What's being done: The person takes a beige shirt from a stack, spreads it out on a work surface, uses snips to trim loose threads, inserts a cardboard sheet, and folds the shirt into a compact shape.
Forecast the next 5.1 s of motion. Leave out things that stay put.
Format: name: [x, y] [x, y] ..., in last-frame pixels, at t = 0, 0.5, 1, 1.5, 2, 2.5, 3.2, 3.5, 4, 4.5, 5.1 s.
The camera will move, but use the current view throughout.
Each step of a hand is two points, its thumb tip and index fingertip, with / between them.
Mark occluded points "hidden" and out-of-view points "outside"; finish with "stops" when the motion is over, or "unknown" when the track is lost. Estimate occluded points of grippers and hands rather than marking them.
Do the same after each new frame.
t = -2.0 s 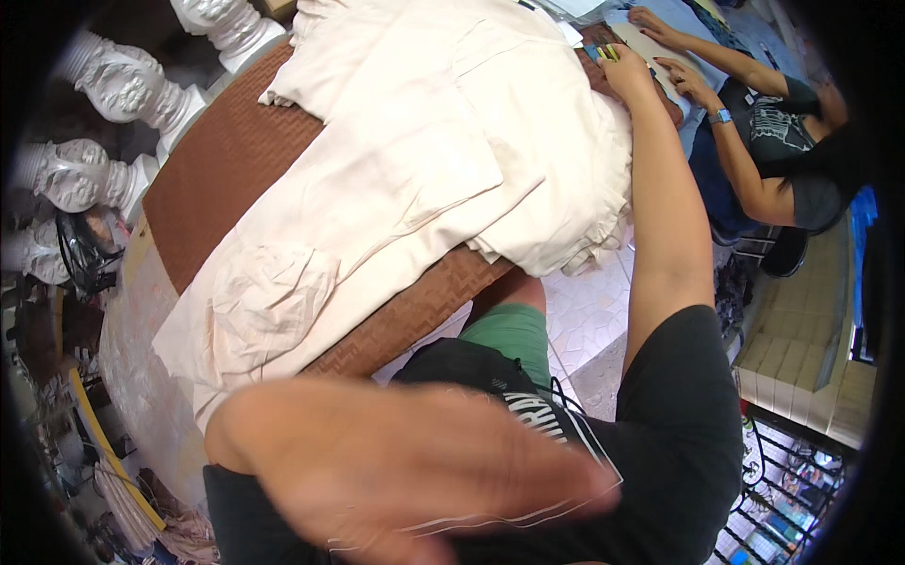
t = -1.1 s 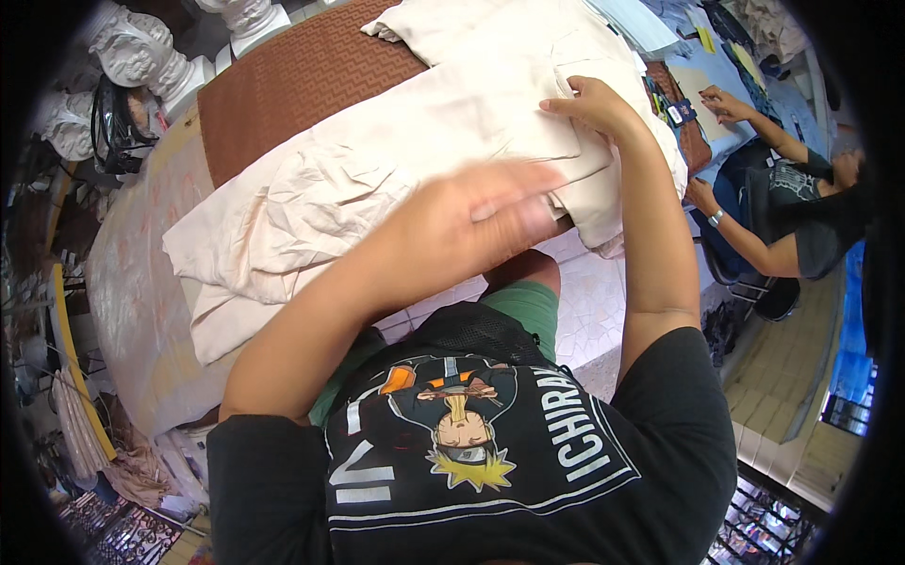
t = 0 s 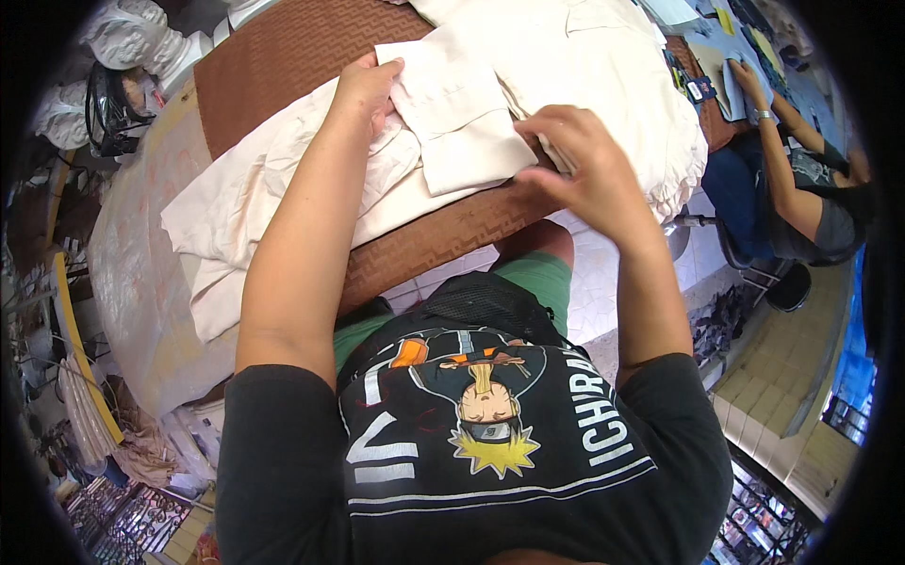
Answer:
beige shirt with hang tags: [389, 162] [380, 168] [364, 171] [357, 169] [347, 167] [350, 169] [334, 183] [318, 198] [297, 195] stops
left hand: [402, 60]/[405, 51] [389, 68]/[367, 51] [461, 171]/[473, 145] [475, 167]/[476, 147] [518, 178]/[482, 119] [503, 169]/[478, 109] [487, 182]/[467, 122] [457, 222]/[469, 175] [203, 288]/[214, 257] [210, 270]/[204, 262] [196, 242]/[177, 222]
right hand: [530, 169]/[529, 130] [504, 173]/[505, 164] [501, 168]/[507, 126] [556, 159]/[552, 143] [524, 157]/[532, 157] [536, 147]/[530, 166] [487, 62]/[468, 59] [506, 65]/[496, 59] [213, 145]/[217, 140] stops

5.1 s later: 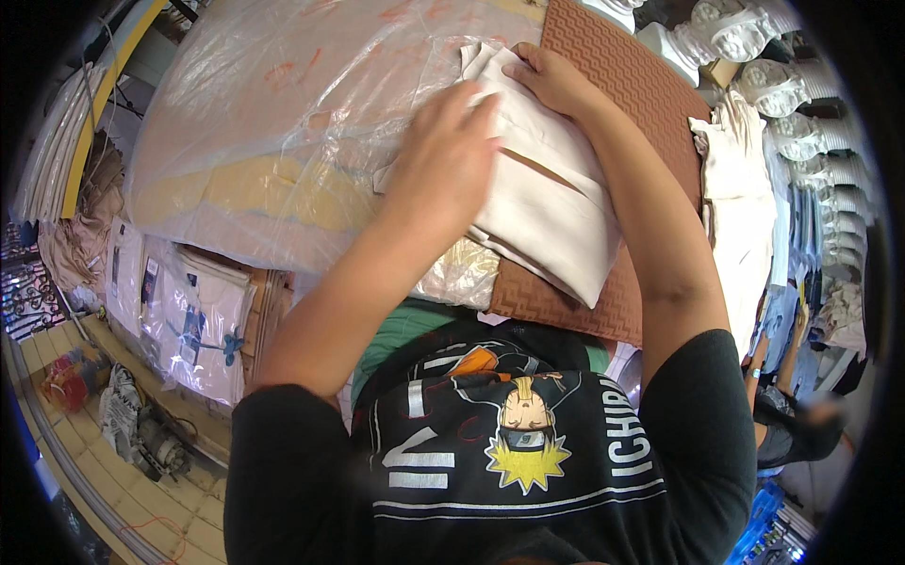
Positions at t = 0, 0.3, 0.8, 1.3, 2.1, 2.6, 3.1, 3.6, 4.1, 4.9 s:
beige shirt with hang tags: [534, 184] [531, 186] [534, 182] [547, 186] [542, 178] [545, 175] [538, 184] [536, 175] [525, 172] [527, 158]
left hand: [495, 141]/[488, 97] [530, 149]/[517, 104] [515, 141]/[508, 99] [509, 134]/[502, 96] [410, 195]/[422, 166] [467, 223]/[474, 211] [403, 181]/[384, 152] [430, 118]/[411, 108] [484, 64]/[464, 62] [455, 59]/[441, 49]
right hand: [505, 67]/[509, 60] [499, 73]/[501, 65] [644, 213]/[658, 197] [606, 254]/[616, 266] [493, 241]/[495, 196] [509, 239]/[514, 226] [425, 239]/[445, 170] [410, 242]/[427, 173] [414, 246]/[422, 180] [463, 120]/[479, 80]

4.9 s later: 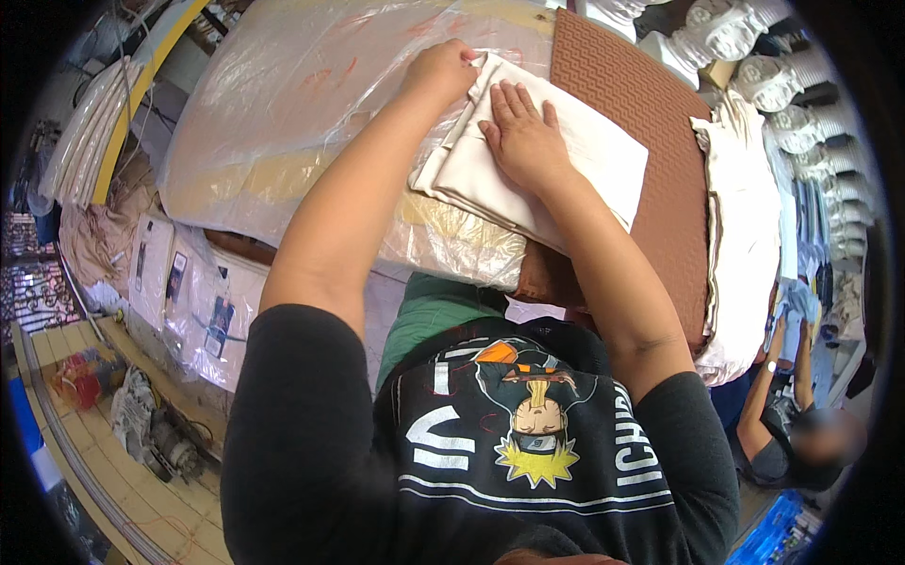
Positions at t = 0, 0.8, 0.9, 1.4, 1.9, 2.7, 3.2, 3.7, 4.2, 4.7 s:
beige shirt with hang tags: [544, 158] [550, 162] [551, 160] [551, 165] [554, 166] [571, 157] [655, 184] [591, 251] [586, 258] [582, 258]
left hand: [476, 69]/[463, 61] [440, 174]/[416, 166] [439, 164]/[418, 160] [442, 154]/[439, 170] [442, 106]/[487, 95] [452, 111]/[488, 104] [635, 19]/[621, 15] [597, 147]/[586, 145] [579, 124]/[567, 114] [577, 107]/[549, 96]
right hand: [486, 123]/[498, 88] [435, 219]/[484, 116] [434, 219]/[483, 116] [454, 187]/[475, 131] [470, 193]/[473, 146] [516, 162]/[502, 177] [769, 190]/[752, 162] [681, 213]/[656, 202] [685, 217]/[677, 207] [686, 229]/[679, 225]

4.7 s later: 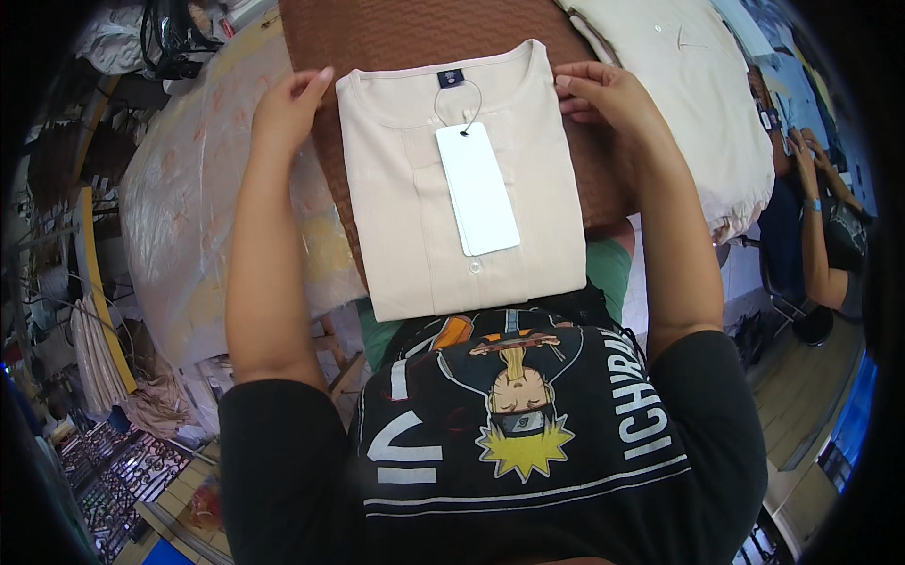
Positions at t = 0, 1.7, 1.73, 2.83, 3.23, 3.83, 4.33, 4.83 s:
left hand: [334, 71]/[322, 78] [365, 60]/[366, 67] [366, 60]/[367, 66] [370, 197]/[375, 175] [445, 205]/[417, 168] [426, 174]/[426, 146] [355, 146]/[335, 130] [259, 237]/[250, 225]
right hand: [560, 77]/[556, 76] [556, 80]/[566, 96] [554, 71]/[563, 86] [504, 225]/[505, 199] [592, 120]/[578, 93] [522, 213]/[522, 180] [605, 172]/[596, 168] [624, 76]/[612, 68]

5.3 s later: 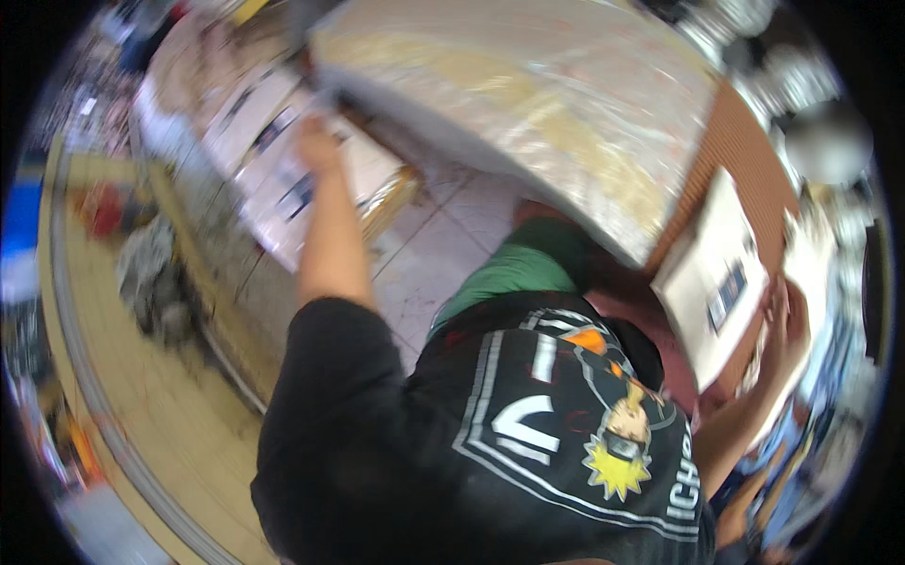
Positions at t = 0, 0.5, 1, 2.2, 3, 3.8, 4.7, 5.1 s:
clear plastic bag: [304, 120] [702, 57] [699, 78] [661, 114] [655, 87] [718, 145] [730, 162] [747, 176]
left hand: [320, 129]/[306, 118] [744, 126]/[744, 116] [661, 112]/[653, 101] [724, 213]/[715, 212] [709, 149]/[698, 136] [784, 212]/[806, 182] [819, 162]/[809, 153] [829, 183]/[819, 156]
right hand: [782, 289]/[780, 277] [771, 329]/[773, 319] [764, 311]/[758, 302] [686, 349]/[676, 345] [746, 295]/[739, 278] [794, 204]/[787, 207] [793, 227]/[796, 222] [798, 209]/[807, 206]

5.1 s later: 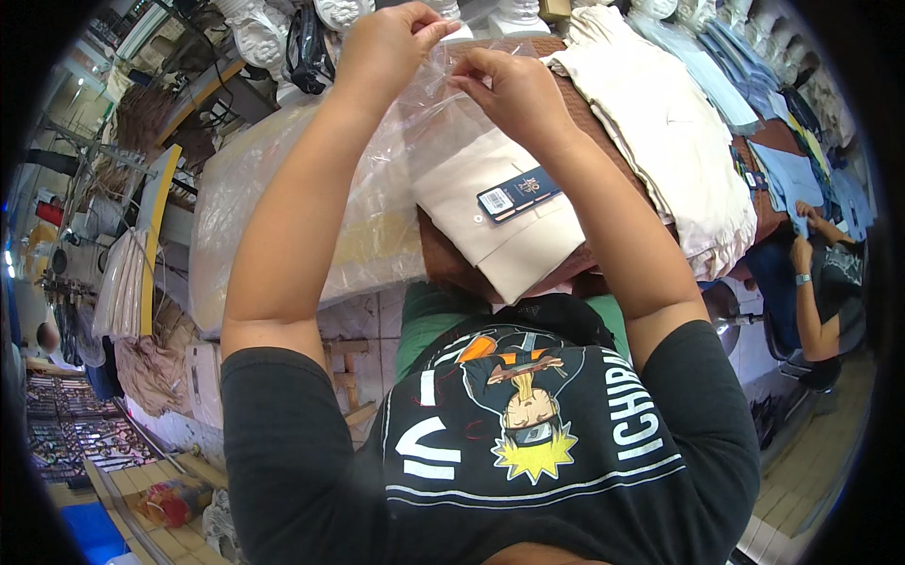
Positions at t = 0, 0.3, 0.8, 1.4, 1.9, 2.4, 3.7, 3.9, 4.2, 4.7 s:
beige shirt with hang tags: [509, 205] [509, 205] [509, 205] [509, 205] [514, 198] [508, 185] [510, 185] [506, 178] [500, 170] [489, 174]
clear plastic bag: [393, 141] [383, 143] [386, 158] [361, 172] [324, 183] [316, 189] [331, 211] [327, 211] [325, 204] [332, 208]
left hand: [446, 26]/[425, 26] outside [426, 70]/[421, 66] [379, 70]/[362, 68] [392, 160]/[396, 151] [399, 147]/[399, 142] [444, 180]/[438, 180] [441, 181]/[432, 181] [440, 183]/[428, 184] [418, 175]/[411, 174]
right hand: [452, 86]/[457, 70] [470, 86]/[479, 79] [483, 101]/[490, 93] [456, 140]/[443, 115] [522, 276]/[486, 244] [484, 227]/[457, 197] [481, 241]/[465, 258] [461, 229]/[451, 234] [425, 205]/[415, 206] [508, 243]/[493, 231]

